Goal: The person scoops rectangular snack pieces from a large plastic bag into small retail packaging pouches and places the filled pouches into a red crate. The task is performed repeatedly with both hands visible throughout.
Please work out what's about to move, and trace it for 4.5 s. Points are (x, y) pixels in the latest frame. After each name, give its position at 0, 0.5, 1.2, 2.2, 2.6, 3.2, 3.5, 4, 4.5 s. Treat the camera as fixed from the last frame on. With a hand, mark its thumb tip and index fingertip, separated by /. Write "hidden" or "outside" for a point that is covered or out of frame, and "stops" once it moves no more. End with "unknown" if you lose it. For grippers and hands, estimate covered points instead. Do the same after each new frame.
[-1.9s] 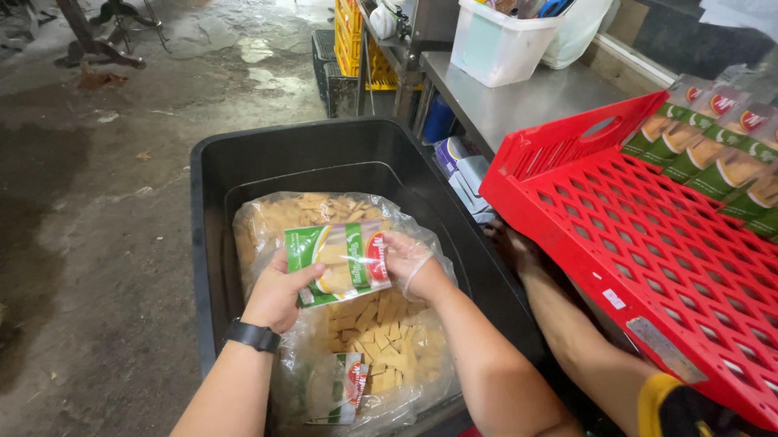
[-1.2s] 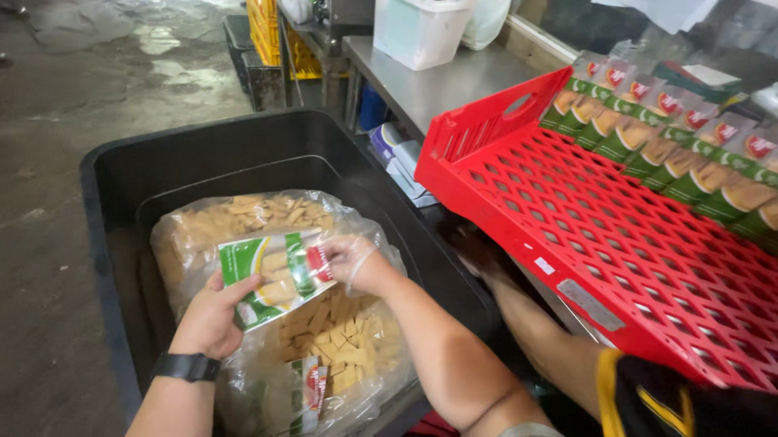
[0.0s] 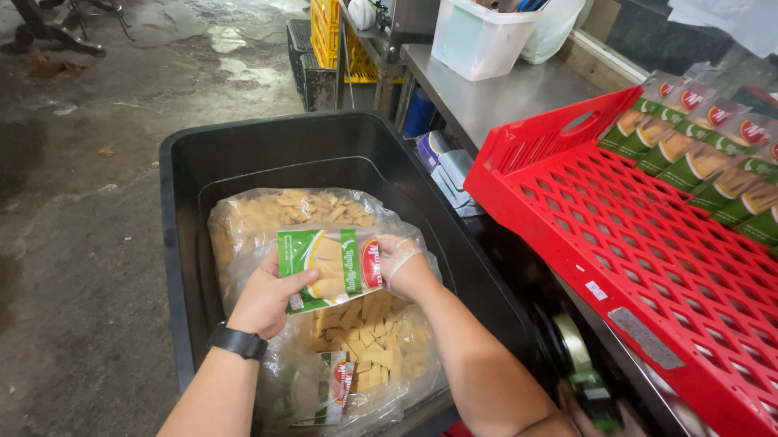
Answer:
green and clear snack pouch: (331, 266) (335, 270) (274, 232) (269, 273) (270, 308) (293, 249) (308, 257) (315, 259) (321, 262)
handful of rectangular snack pieces: hidden hidden hidden hidden (357, 262) (364, 232) (361, 234) (338, 238) hidden
left hand: (315, 275)/(312, 245) (318, 271)/(315, 246) (259, 242)/(266, 213) (237, 273)/(267, 241) (236, 297)/(265, 258) (276, 256)/(282, 227) (292, 261)/(284, 233) (298, 262)/(288, 236) (308, 267)/(299, 243)
right hand: (362, 262)/(357, 248) (368, 257)/(361, 252) (373, 258)/(367, 252) (350, 308)/(352, 298) (365, 267)/(363, 254) (379, 246)/(383, 228) (373, 246)/(383, 233) (368, 246)/(377, 235) (359, 257)/(359, 245)

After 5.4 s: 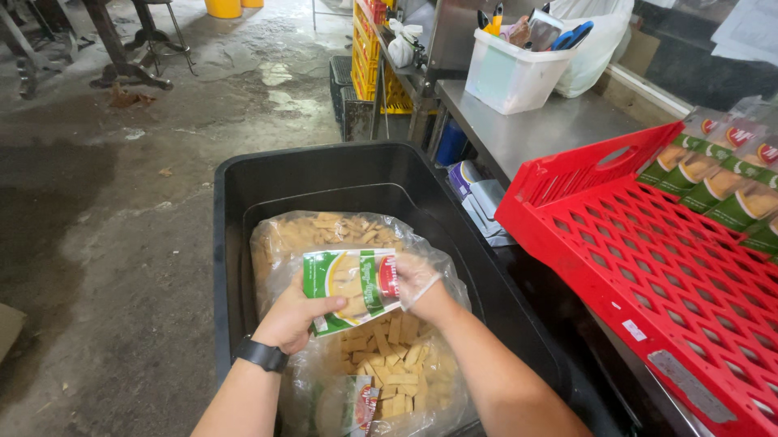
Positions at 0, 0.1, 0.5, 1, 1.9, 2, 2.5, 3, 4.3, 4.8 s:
green and clear snack pouch: (351, 288) (352, 288) (355, 291) (354, 290) (353, 280) (353, 279) (353, 285) (350, 283) (332, 333) (342, 341)
left hand: (342, 302)/(334, 265) (341, 299)/(334, 267) (350, 310)/(340, 271) (347, 306)/(332, 268) (339, 290)/(333, 260) (340, 292)/(334, 260) (340, 287)/(335, 261) (344, 292)/(340, 261) (320, 318)/(337, 290) (315, 324)/(345, 296)
right hand: (381, 281)/(374, 267) (381, 283)/(378, 270) (379, 285)/(373, 271) (394, 288)/(385, 284) (382, 302)/(373, 279) (379, 302)/(371, 274) (383, 304)/(376, 283) (382, 309)/(369, 280) (429, 255)/(421, 248) (419, 262)/(413, 252)

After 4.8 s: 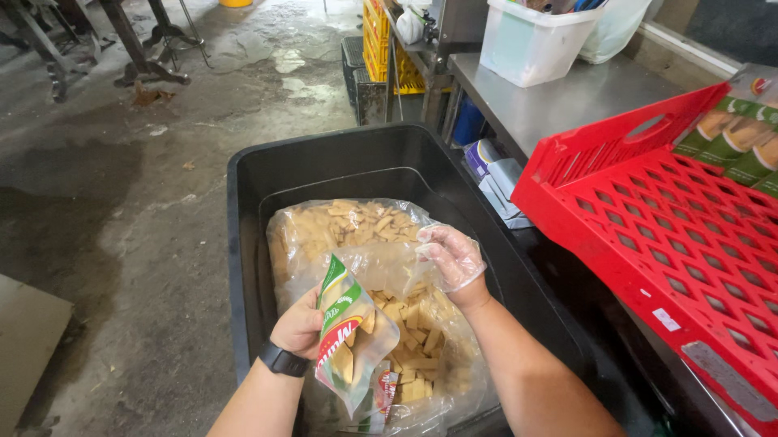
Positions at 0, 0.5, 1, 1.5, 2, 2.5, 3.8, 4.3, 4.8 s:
green and clear snack pouch: (353, 334) (355, 333) (334, 256) (342, 261) (313, 247) (356, 267) (367, 281) (367, 276) (373, 276)
handful of rectangular snack pieces: hidden hidden hidden hidden (411, 290) (404, 254) hidden hidden hidden
large clear plastic bag of snacks: (379, 310) (380, 308) (360, 322) stops
left hand: (324, 317)/(354, 287) (327, 317)/(360, 282) (319, 262)/(319, 247) (319, 266)/(319, 255) (302, 258)/(282, 247) (337, 277)/(328, 257) (347, 280)/(339, 261) (359, 294)/(334, 262) (364, 294)/(336, 260)
right hand: (431, 250)/(424, 239) (429, 248)/(423, 240) (400, 285)/(398, 279) (398, 306)/(398, 307) (416, 288)/(412, 292) (420, 265)/(414, 253) (401, 285)/(391, 278) (397, 287)/(387, 264) (398, 281)/(391, 261)

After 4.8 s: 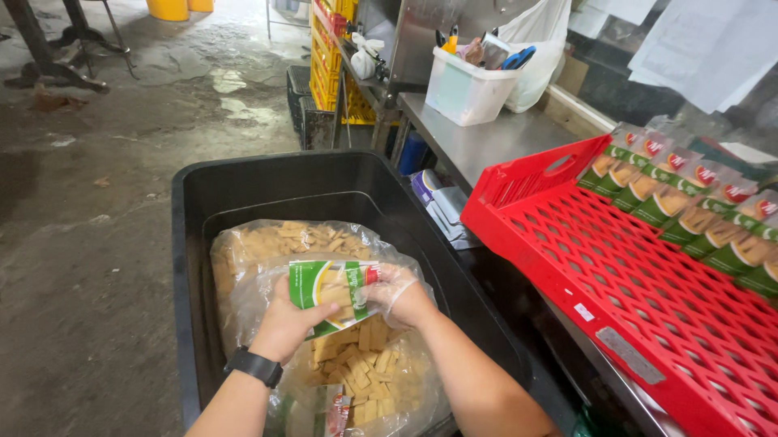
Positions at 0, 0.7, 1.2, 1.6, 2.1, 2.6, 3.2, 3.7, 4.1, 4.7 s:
green and clear snack pouch: (333, 294) (338, 302) (577, 211) (623, 252) (640, 192) (604, 169) stops
left hand: (332, 305)/(304, 276) (343, 322)/(325, 286) (350, 308)/(336, 276) (339, 320)/(327, 284) (318, 304)/(314, 283) (306, 294)/(308, 287) (310, 339)/(294, 299) (309, 338)/(317, 325) (344, 425)/(347, 413) (339, 413)/(345, 399)
right hand: (363, 294)/(356, 276) (387, 291)/(373, 282) (630, 191)/(604, 184) (649, 230)/(644, 223) (665, 166)/(663, 161) (593, 203)/(603, 190) (575, 172)/(559, 173) (356, 281)/(346, 270) (358, 339)/(349, 328) (371, 343)/(363, 326)

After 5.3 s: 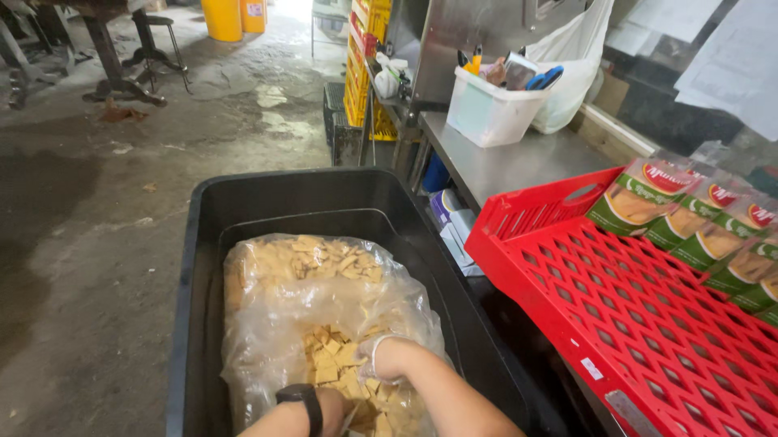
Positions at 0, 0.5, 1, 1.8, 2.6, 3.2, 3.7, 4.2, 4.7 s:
green and clear snack pouch: hidden (342, 399) (328, 354) (305, 334) (334, 317) (338, 309) (336, 321) (333, 325) (336, 334)
left hand: (336, 431)/(348, 414) (336, 362)/(329, 366) (336, 348)/(337, 347) (351, 348)/(341, 341) (307, 311)/(298, 318) (303, 306)/(307, 313) (302, 305)/(307, 310) (302, 304)/(305, 307) (330, 340)/(305, 274)
right hand: (362, 378)/(356, 357) (352, 343)/(351, 341) (339, 352)/(320, 337) (356, 320)/(349, 322) (367, 308)/(357, 303) (376, 303)/(368, 300) (368, 315)/(359, 311) (370, 311)/(360, 309) (364, 326)/(363, 323)

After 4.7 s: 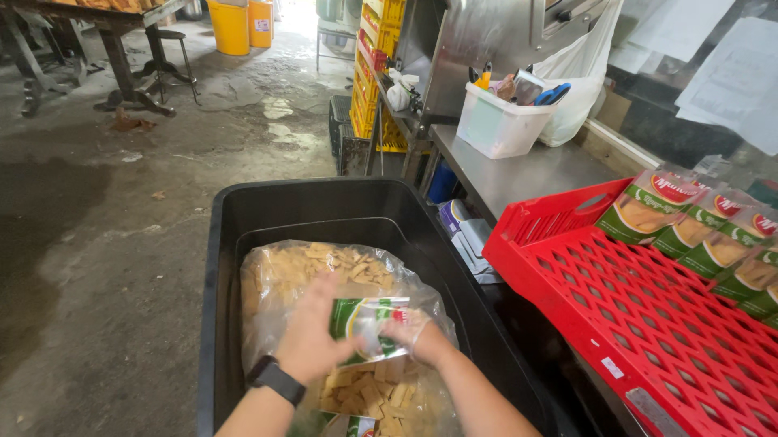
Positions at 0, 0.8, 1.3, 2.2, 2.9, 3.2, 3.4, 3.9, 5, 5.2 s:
green and clear snack pouch: (368, 329) (320, 290) (316, 275) (328, 278) stops
left hand: (356, 338)/(333, 273) (324, 328)/(301, 264) (326, 314)/(284, 249) (333, 317)/(293, 249) stops
right hand: (384, 327)/(383, 324) (377, 354)/(375, 342) (435, 414)/(428, 411) (369, 397)/(370, 365) (365, 387)/(360, 372) (369, 372)/(373, 368) (371, 396)/(372, 384) (369, 408)/(366, 381) (343, 396)/(335, 380) (352, 399)/(341, 389)

